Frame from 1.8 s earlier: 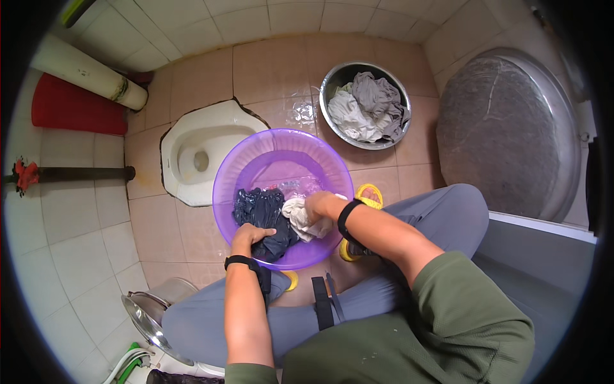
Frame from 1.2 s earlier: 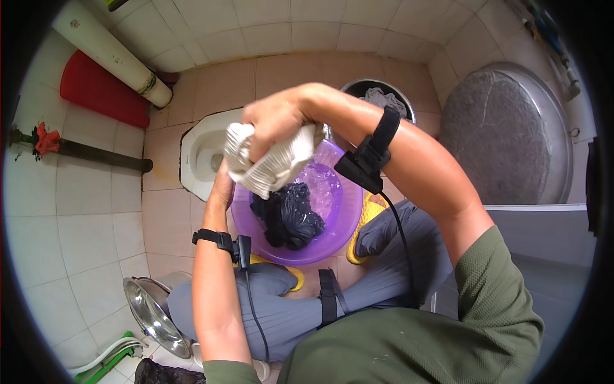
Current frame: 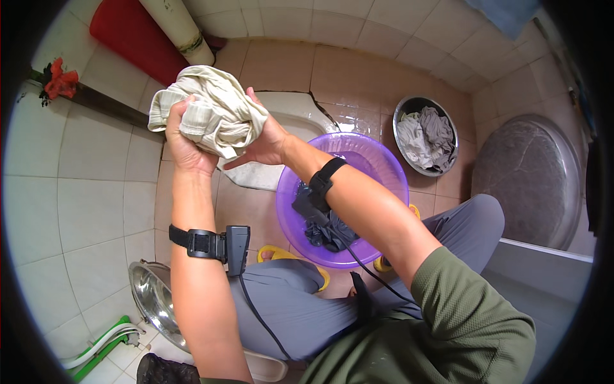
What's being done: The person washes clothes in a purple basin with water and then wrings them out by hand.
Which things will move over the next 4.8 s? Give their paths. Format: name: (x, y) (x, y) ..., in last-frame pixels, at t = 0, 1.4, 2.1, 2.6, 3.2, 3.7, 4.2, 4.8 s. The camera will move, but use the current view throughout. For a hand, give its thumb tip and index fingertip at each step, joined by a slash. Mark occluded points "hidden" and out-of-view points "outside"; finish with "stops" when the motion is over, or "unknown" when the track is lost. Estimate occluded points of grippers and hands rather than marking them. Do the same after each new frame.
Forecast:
cream-white garment: (211, 110) (213, 99) (233, 108) (221, 107) (272, 121) (419, 116) (414, 136) (424, 140)
dark navy garment: (326, 227) (326, 227) (326, 227) (326, 227) (326, 227) (326, 227) (326, 227) (332, 212)
left hand: (186, 98)/(201, 88) (223, 94)/(213, 92) (242, 108)/(223, 95) (232, 101)/(211, 99) (279, 109)/(264, 93) (369, 142)/(370, 111) (311, 199)/(307, 180) (339, 242)/(316, 203)
right hand: (255, 85)/(217, 114) (213, 111)/(209, 120) (253, 79)/(214, 91) (225, 99)/(200, 106) (288, 94)/(249, 105) (432, 105)/(421, 101) (419, 144)/(424, 146) (351, 186)/(355, 170)

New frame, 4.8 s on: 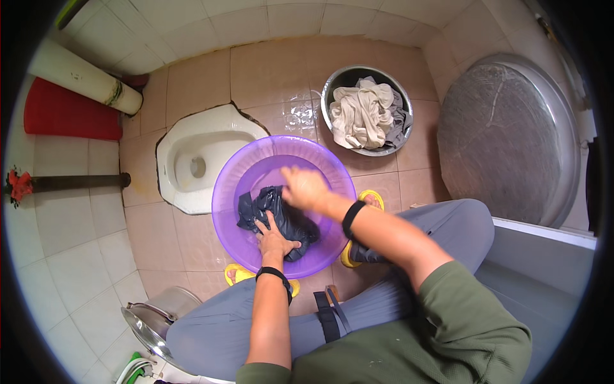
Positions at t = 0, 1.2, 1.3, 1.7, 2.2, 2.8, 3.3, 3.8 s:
dark navy garment: (276, 221) (256, 242) (254, 244) (253, 226) (245, 204) (246, 215) (259, 207) (255, 204)
left hand: (300, 245)/(266, 210) (239, 243)/(239, 239) (237, 248)/(238, 242) (222, 240)/(219, 209) (200, 188)/(226, 164) (219, 183)/(232, 172) (226, 184)/(229, 187) (223, 184)/(221, 179)
right hand: (290, 188)/(291, 170) (273, 201)/(261, 220) (268, 195)/(249, 217) (251, 175)/(236, 186) (236, 165)/(227, 156) (235, 194)/(233, 153) (276, 144)/(266, 154) (284, 143)/(239, 173)

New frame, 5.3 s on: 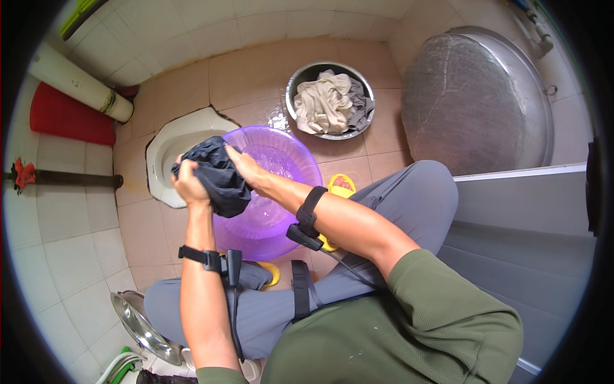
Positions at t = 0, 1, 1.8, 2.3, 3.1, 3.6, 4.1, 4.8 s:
dark navy garment: (217, 175) (311, 65) (341, 87) stops
purple plastic basin: (261, 193) (261, 193) (261, 193) (258, 191) (248, 196) (240, 196) (238, 193) (225, 200)
left hand: (189, 163)/(195, 157) (246, 190)/(230, 175) (236, 206)/(229, 196) (212, 223)/(195, 219) (196, 224)/(194, 231) (189, 223)/(191, 235) (185, 219)/(188, 235) (171, 221)/(176, 232)
right hand: (223, 144)/(219, 160) (331, 55)/(324, 56) (365, 62)/(383, 63) (283, 140)/(291, 129) (270, 129)/(278, 131) (261, 128)/(269, 130) (259, 128)/(267, 127) (256, 145)/(265, 144)

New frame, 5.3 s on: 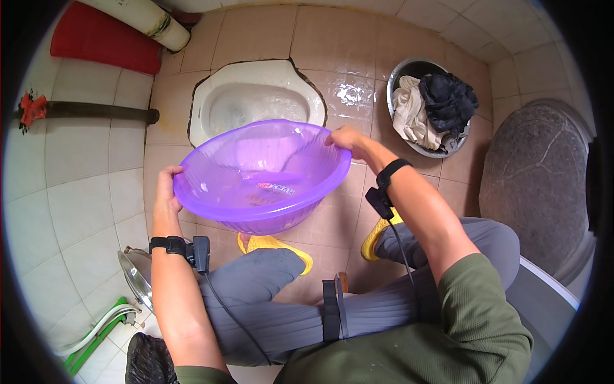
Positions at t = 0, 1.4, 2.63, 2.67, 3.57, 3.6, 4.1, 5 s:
dark navy garment: (448, 102) (448, 102) (445, 98) (448, 98) (444, 98) (444, 95) (544, 82) hidden
purple plastic basin: (262, 177) (263, 144) (329, 196) stops
left hand: (180, 167)/(187, 167) (180, 170)/(158, 144) (278, 186)/(269, 186) (282, 186)/(273, 185) (409, 146)/(409, 120) (410, 148)/(409, 122) (486, 175)/(473, 128) unknown
right hand: (326, 143)/(325, 146) (334, 141)/(339, 136) (445, 123)/(451, 95) (448, 122)/(454, 95) (452, 113)/(449, 106) (456, 112)/(453, 106) (559, 81)/(550, 81) unknown

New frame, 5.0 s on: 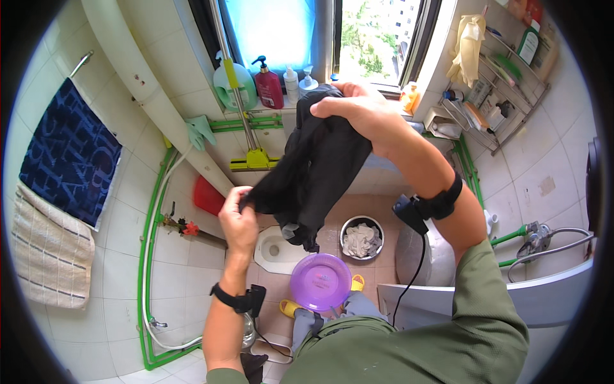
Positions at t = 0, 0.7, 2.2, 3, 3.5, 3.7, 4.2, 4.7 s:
dark navy garment: (312, 168) (238, 192) (228, 209) (240, 199) (237, 199) (230, 219) (213, 236) (210, 218)
left hand: (252, 201)/(255, 193) (244, 195)/(222, 177) (166, 178)/(170, 199) (206, 192)/(208, 186) (186, 201)/(182, 173) (177, 200)/(183, 173) (154, 209)/(159, 173) (138, 229)/(145, 198)
right hand: (313, 109)/(312, 111) (188, 124)/(204, 121) (232, 151)/(228, 140) (191, 123)/(186, 119) (237, 139)/(236, 137) (258, 185)/(257, 179) (237, 230)/(234, 219) (238, 150)/(235, 156)

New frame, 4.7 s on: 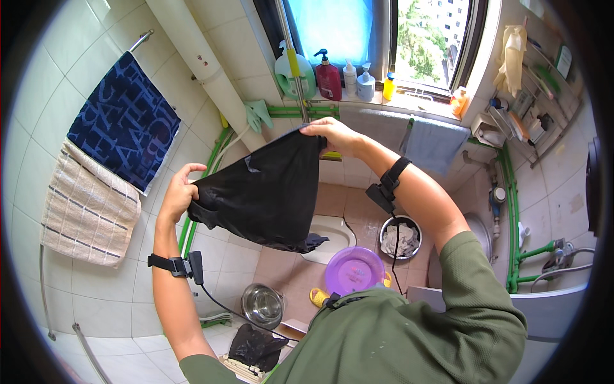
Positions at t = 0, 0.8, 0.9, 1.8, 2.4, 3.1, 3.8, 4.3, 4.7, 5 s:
dark navy garment: (267, 192) (268, 179) (263, 173) (310, 112) (281, 180) (272, 165) (287, 182) (296, 188) (285, 193) (272, 181)
left hand: (193, 195)/(204, 167) (220, 137)/(207, 128) (221, 156)/(210, 144) (278, 189)/(274, 181) (252, 159)/(247, 121) (269, 146)/(257, 102) (238, 210)/(230, 191) (295, 198)/(265, 157) (270, 183)/(270, 168) (262, 169)/(260, 157)
right hand: (302, 131)/(297, 138) (252, 141)/(252, 124) (248, 132)/(248, 117) (357, 60)/(361, 49) (335, 189)/(342, 189) (262, 202)/(271, 168) (313, 176)/(306, 163) (279, 177)/(266, 165) (274, 178)/(274, 140) (268, 210)/(271, 155)

